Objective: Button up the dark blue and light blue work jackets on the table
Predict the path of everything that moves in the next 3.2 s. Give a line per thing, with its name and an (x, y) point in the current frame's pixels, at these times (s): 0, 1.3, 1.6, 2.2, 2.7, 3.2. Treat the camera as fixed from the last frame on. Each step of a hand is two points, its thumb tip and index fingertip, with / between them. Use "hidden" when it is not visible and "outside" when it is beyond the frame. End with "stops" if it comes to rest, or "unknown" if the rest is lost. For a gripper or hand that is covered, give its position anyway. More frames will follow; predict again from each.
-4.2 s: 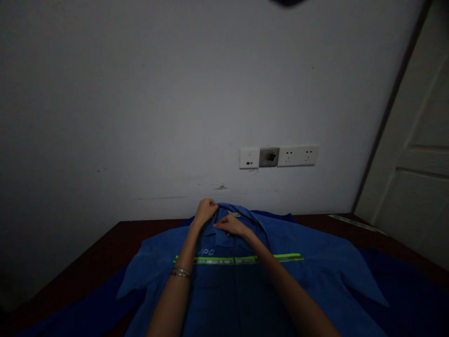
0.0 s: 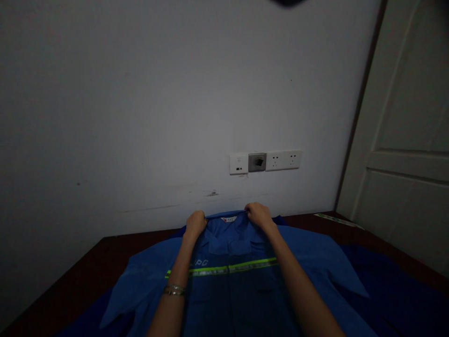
left hand: (205, 219)/(203, 219) (209, 221)/(208, 222) (211, 226)/(209, 224) (210, 224)/(208, 221) (210, 226)/(208, 218) (200, 204)/(199, 198)
right hand: (249, 212)/(246, 211) (245, 214)/(246, 214) (244, 218)/(245, 217) (243, 217)/(245, 216) (243, 218)/(245, 214) (235, 210)/(234, 207)

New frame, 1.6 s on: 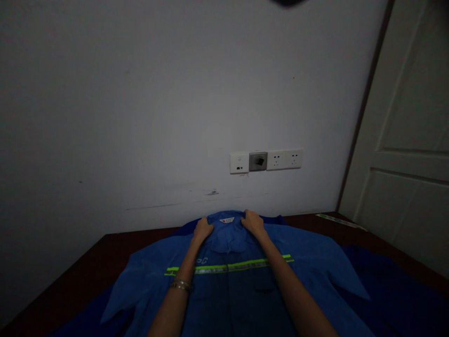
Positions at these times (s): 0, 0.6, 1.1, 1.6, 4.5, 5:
light blue work jacket: (230, 298) (230, 299) (230, 300) (230, 302) outside outside
left hand: (211, 225)/(209, 223) (210, 223)/(208, 220) (210, 225)/(208, 217) (199, 203)/(199, 196) (140, 224)/(140, 222) (191, 238)/(192, 238)
right hand: (244, 218)/(245, 216) (243, 217)/(246, 215) (243, 217)/(245, 213) (235, 209)/(234, 206) (112, 288)/(112, 281) (162, 311)/(163, 296)

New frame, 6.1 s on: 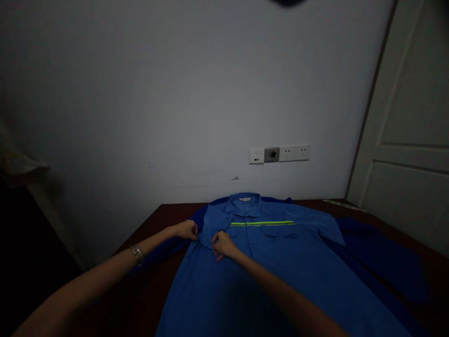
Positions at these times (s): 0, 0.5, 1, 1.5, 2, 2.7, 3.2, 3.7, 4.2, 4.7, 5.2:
light blue work jacket: (253, 262) (251, 258) (251, 256) (252, 265) (255, 273) (268, 269) (273, 258) (277, 249) (281, 248) (275, 255) (261, 260)
left hand: (196, 238)/(195, 237) (196, 239)/(195, 240) (191, 241)/(191, 241) (200, 262)/(208, 244) (208, 250)/(213, 240) (269, 231)/(273, 222) (304, 218)/(304, 211) (322, 207)/(320, 205) (325, 206)/(327, 204) (310, 190)/(311, 189) (269, 208)/(270, 207)
right hand: (214, 249)/(212, 244) (214, 205)/(213, 206) (215, 209)/(214, 208) (209, 223)/(211, 218) (225, 227)/(226, 216) (335, 240)/(329, 232) (336, 239)/(331, 236) (338, 236)/(333, 237) (339, 235)/(333, 235) (332, 227)/(330, 222) (318, 225)/(311, 215)

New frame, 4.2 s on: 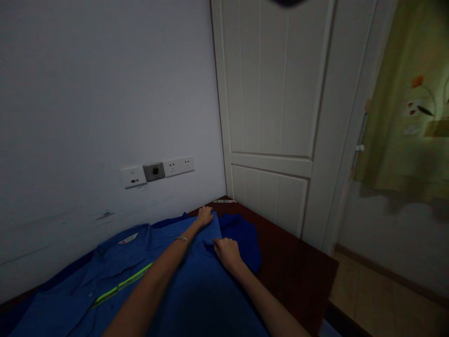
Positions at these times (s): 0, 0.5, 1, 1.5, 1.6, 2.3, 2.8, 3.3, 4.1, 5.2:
light blue work jacket: (172, 295) (157, 321) outside outside outside outside outside outside outside outside
left hand: (211, 215)/(214, 211) (193, 207)/(196, 204) (146, 253)/(150, 249) (121, 304)/(134, 295) (123, 291)/(134, 283) (164, 236)/(163, 238) (164, 235)/(164, 233) (85, 288)/(85, 288) (73, 336)/outside unknown
right hand: (217, 244)/(215, 244) (209, 241)/(210, 234) (197, 247)/(191, 238) (201, 273)/(189, 274) (201, 260)/(194, 259) (202, 253)/(200, 252) (205, 254)/(201, 253) (203, 255)/(201, 253) (148, 289)/(151, 288) outside

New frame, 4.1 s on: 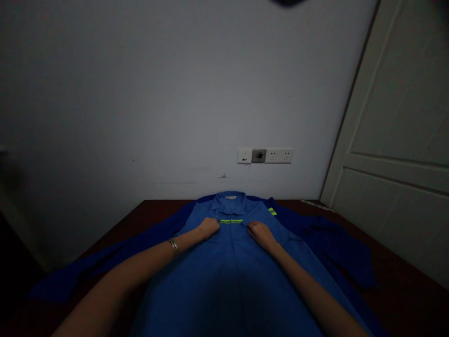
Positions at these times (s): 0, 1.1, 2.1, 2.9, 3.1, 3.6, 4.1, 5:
light blue work jacket: (235, 256) (237, 267) (241, 279) (242, 283) (243, 288) (245, 282) (246, 243) (245, 229)
left hand: (214, 226)/(214, 229) (170, 281)/(180, 273) outside outside outside (131, 290)/(146, 277) unknown
right hand: (249, 229)/(249, 230) (303, 292)/(289, 279) outside outside outside outside/(414, 316) (384, 259)/(367, 236) (329, 200)/(323, 195)

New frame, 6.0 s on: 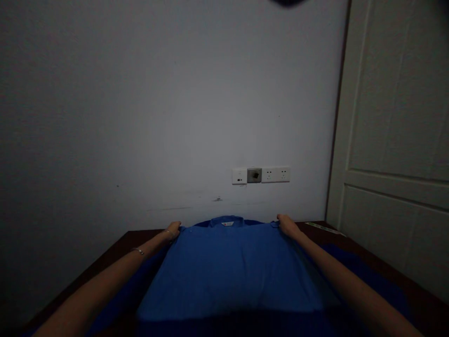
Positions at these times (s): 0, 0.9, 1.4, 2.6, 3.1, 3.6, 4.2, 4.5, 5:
light blue work jacket: (230, 264) (229, 265) (232, 264) (232, 266) (233, 263) (231, 264) (231, 271) stops
left hand: (177, 232)/(181, 226) (181, 238)/(182, 230) (172, 237)/(167, 244) (143, 315)/(133, 315) (168, 280)/(150, 287) unknown
right hand: (283, 222)/(278, 221) (276, 229)/(272, 226) (286, 237)/(289, 234) (339, 306)/(343, 311) (298, 257)/(303, 261) (292, 251)/(288, 244) (266, 238)/(260, 232) stops

